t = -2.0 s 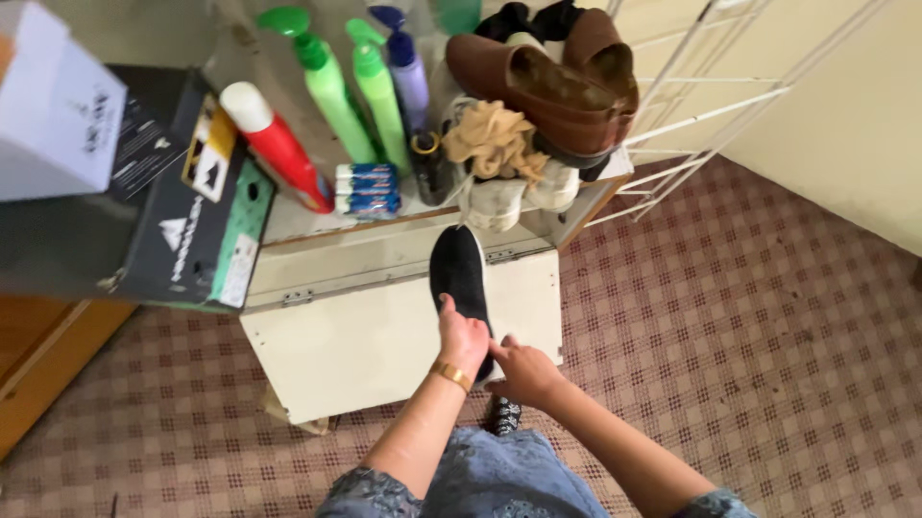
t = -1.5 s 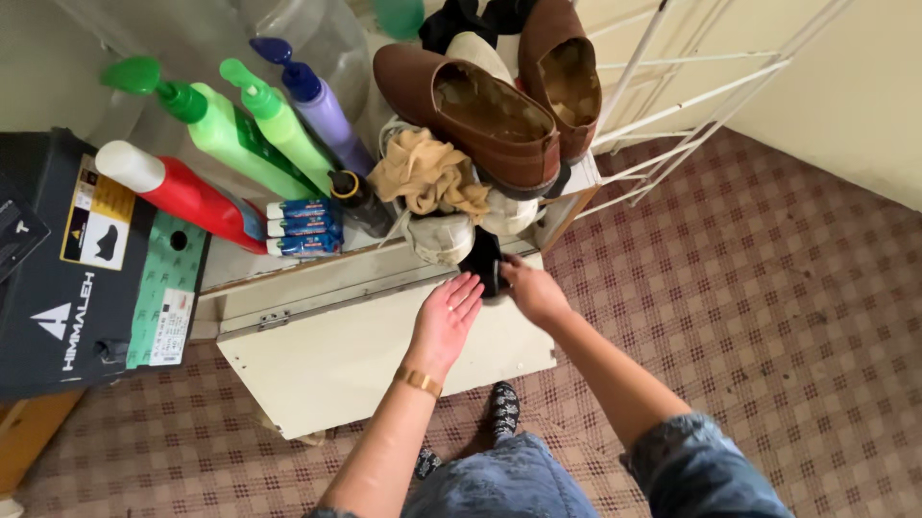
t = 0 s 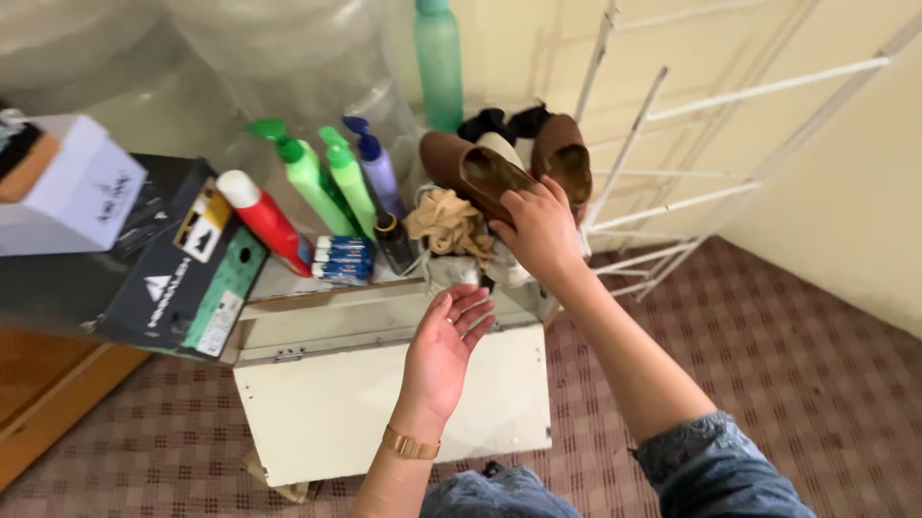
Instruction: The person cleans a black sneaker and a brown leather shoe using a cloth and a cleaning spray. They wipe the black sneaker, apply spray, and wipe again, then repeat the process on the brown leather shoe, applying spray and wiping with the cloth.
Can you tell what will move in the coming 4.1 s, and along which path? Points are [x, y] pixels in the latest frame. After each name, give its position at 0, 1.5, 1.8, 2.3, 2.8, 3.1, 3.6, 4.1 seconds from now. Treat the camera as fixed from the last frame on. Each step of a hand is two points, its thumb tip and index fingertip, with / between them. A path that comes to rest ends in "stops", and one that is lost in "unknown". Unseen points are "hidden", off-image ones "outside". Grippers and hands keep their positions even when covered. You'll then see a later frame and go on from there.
brown leather loafer: [483, 177] [220, 342] [213, 346] [241, 347] [293, 338] [283, 366] [275, 375] [277, 379]
beige cloth: [447, 223] [434, 223] [472, 212] [268, 341] [289, 347] [443, 167] [454, 158] [454, 158]
small black bottle with gold collar: [393, 242] [393, 242] [393, 242] [393, 242] [393, 242] [393, 242] [395, 249] [374, 290]
left hand: [444, 298]/[468, 290] [171, 366]/[191, 331] [137, 377]/[165, 337] [170, 358]/[251, 319] [221, 354]/[280, 319] [206, 369]/[265, 324] [177, 381]/[261, 332] [176, 378]/[270, 334]
right hand: [492, 222]/[505, 207] [428, 253]/[420, 203] [476, 226]/[465, 197] [251, 409]/[237, 367] [287, 379]/[255, 374] [420, 207]/[418, 176] [383, 256]/[410, 215] [357, 279]/[383, 249]

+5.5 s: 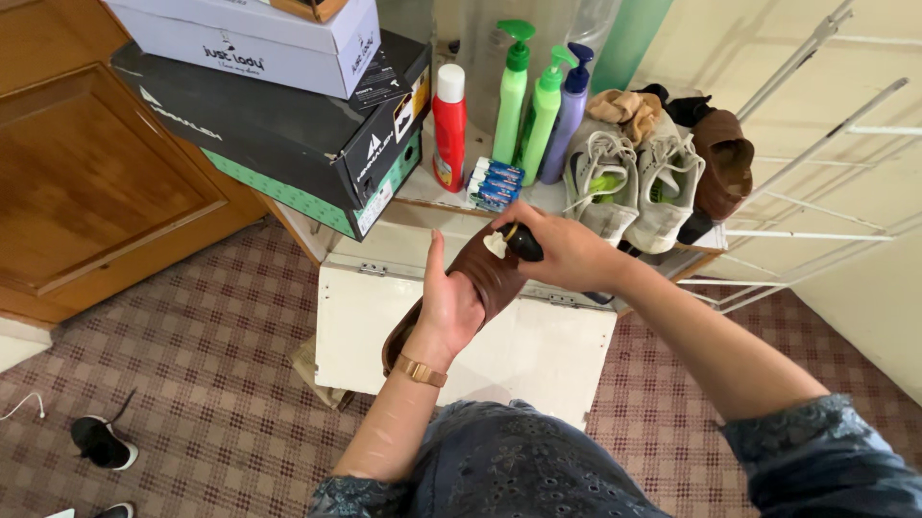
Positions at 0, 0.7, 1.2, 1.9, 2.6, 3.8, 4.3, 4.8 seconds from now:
brown leather loafer: [468, 283] [455, 278] [432, 287] [506, 233] [547, 194] [478, 227] [481, 225] [488, 226]
beige cloth: [624, 111] [624, 111] [624, 111] [624, 111] [603, 105] [533, 212] [533, 207] [524, 238]
small black bottle with gold collar: [523, 242] [556, 233] [556, 178] [571, 150] stops
left hand: [435, 232]/[501, 232] [403, 226]/[476, 222] [375, 241]/[450, 234] [453, 173]/[524, 178] [503, 135]/[563, 151] [435, 183]/[511, 181] [415, 185]/[509, 178] [411, 186]/[515, 182]
right hand: [520, 269]/[499, 223] [534, 229]/[539, 173] [544, 178]/[569, 142] [648, 122]/[660, 96] [618, 137]/[594, 100] [525, 245]/[546, 211] [540, 234]/[547, 209] [539, 262]/[542, 254]

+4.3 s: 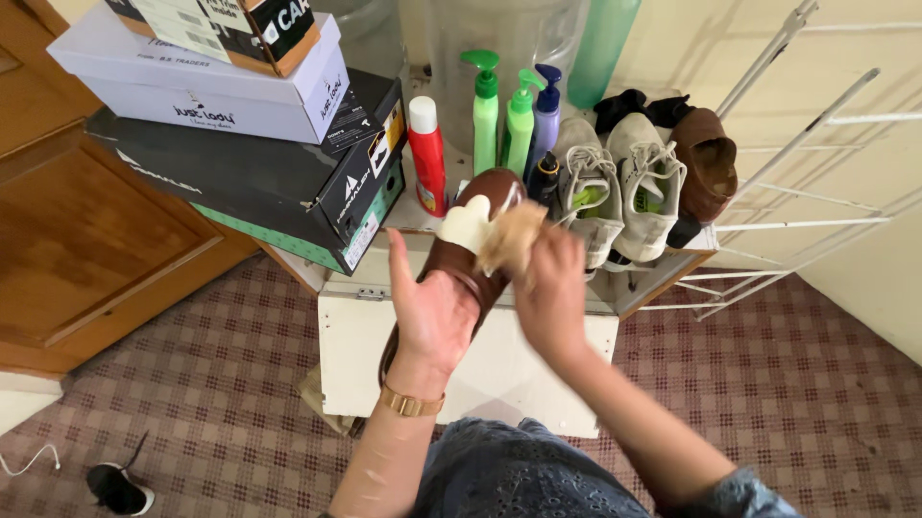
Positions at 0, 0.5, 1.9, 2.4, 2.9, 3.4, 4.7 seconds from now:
brown leather loafer: [458, 263] [464, 264] [460, 273] [437, 300] [430, 308] [431, 304] [434, 268]
beige cloth: [511, 237] [505, 268] [490, 248] [537, 208] [493, 226] [473, 244] [498, 285]
left hand: [387, 230]/[484, 213] [382, 232]/[490, 216] [403, 240]/[507, 228] [524, 310]/[519, 274] [522, 314]/[502, 254] [525, 317]/[501, 295] [374, 266]/[468, 218]
right hand: [521, 264]/[526, 239] [522, 291]/[524, 284] [516, 285]/[513, 272] [547, 236]/[534, 217] [518, 254]/[508, 240] [503, 270]/[483, 259] [526, 303]/[494, 283]

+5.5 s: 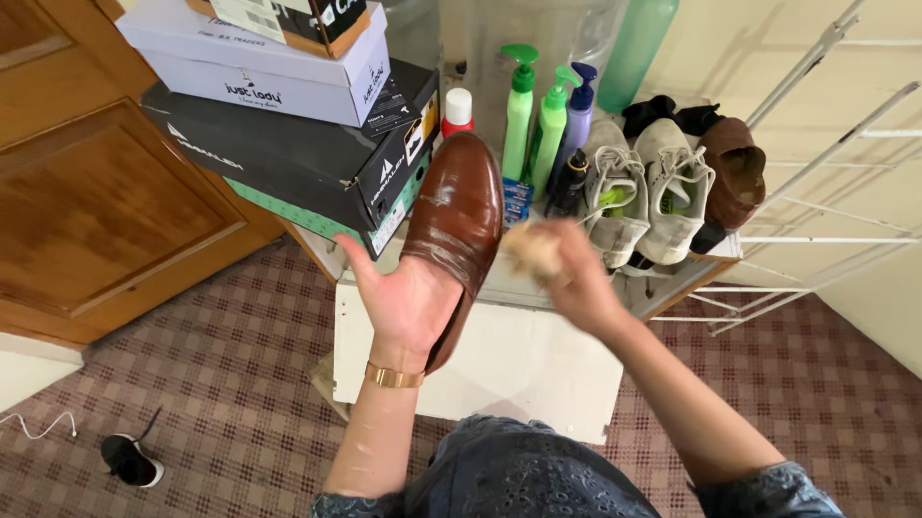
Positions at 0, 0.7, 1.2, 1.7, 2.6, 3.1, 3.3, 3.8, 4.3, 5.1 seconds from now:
brown leather loafer: [449, 240] [440, 236] [483, 221] [462, 249] [464, 246] [471, 256] [475, 265] [475, 270] [448, 295] [468, 291]
beige cloth: [530, 252] [510, 267] [484, 228] [505, 282] [479, 251] [475, 234] [510, 217] [530, 195] [488, 262] [530, 258]
left hand: [338, 234]/[457, 195] [333, 238]/[444, 191] [391, 230]/[499, 214] [366, 233]/[484, 212] [391, 239]/[494, 227] [415, 240]/[497, 216] [435, 245]/[514, 221] [474, 269]/[524, 235] [528, 284]/[523, 267] [537, 281]/[537, 261]
right hand: [539, 262]/[527, 234] [524, 280]/[515, 262] [499, 257]/[472, 223] [522, 303]/[498, 280] [491, 295]/[468, 265] [505, 267]/[480, 227] [533, 238]/[514, 212] [543, 216]/[526, 202] [508, 277]/[474, 272] [557, 266]/[515, 257]

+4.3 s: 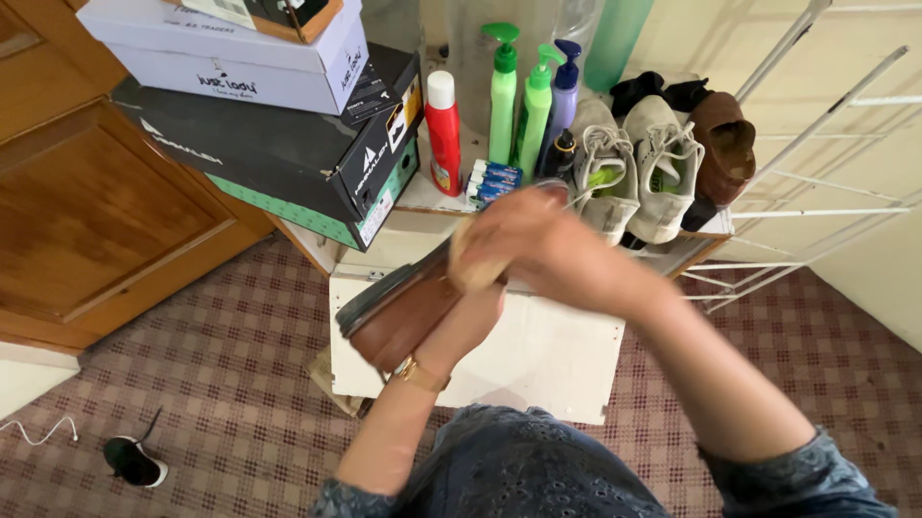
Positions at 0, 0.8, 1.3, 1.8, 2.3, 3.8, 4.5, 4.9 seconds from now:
brown leather loafer: [439, 288] [460, 282] [452, 267] [451, 250] [471, 208] [440, 173] [500, 253] [492, 252]
beige cloth: [475, 252] [518, 246] [557, 209] [566, 193] [511, 251] [554, 203] [523, 216] [538, 223]
left hand: [519, 273]/[515, 256] [529, 270]/[528, 250] [510, 256]/[519, 237] [506, 262]/[514, 239] [399, 203]/[495, 179] [499, 220]/[508, 199] [487, 220]/[494, 229] [477, 238]/[461, 258]
right hand: [497, 266]/[462, 262] [546, 253]/[503, 246] [582, 232]/[547, 209] [577, 213]/[554, 195] [510, 292]/[500, 254] [551, 222]/[562, 210] [542, 213]/[535, 221] [533, 238]/[531, 225]

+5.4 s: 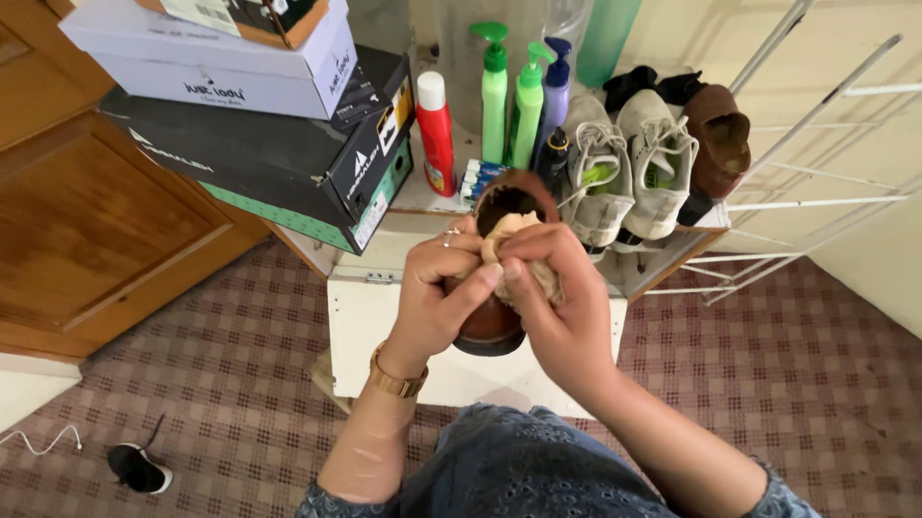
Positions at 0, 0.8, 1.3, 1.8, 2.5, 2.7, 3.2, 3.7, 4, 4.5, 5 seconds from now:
brown leather loafer: [501, 259] [492, 250] [518, 279] [514, 233] [483, 184] [481, 175] [458, 196] [480, 244] [510, 243] [507, 204] [516, 229]
beige cloth: [519, 256] [540, 244] [613, 175] [548, 237] [539, 229] [556, 200] [537, 199] [588, 186] [700, 173] [555, 184] [592, 121]
left hand: [497, 272]/[467, 294] [458, 211]/[470, 248] [483, 217]/[508, 222] [484, 197]/[494, 193] [434, 189]/[433, 170] [447, 207]/[440, 178] [518, 259]/[516, 256] [489, 244]/[499, 239] [422, 232]/[493, 217] [405, 223]/[519, 194] [439, 243]/[527, 230]
right hand: [511, 275]/[514, 268] [527, 258]/[541, 232] [610, 180]/[626, 150] [525, 267]/[524, 246] [505, 246]/[546, 218] [533, 224]/[555, 199] [506, 217]/[541, 187] [591, 185]/[597, 165] [735, 152]/[745, 145] [551, 207]/[559, 197] [576, 154]/[586, 137]

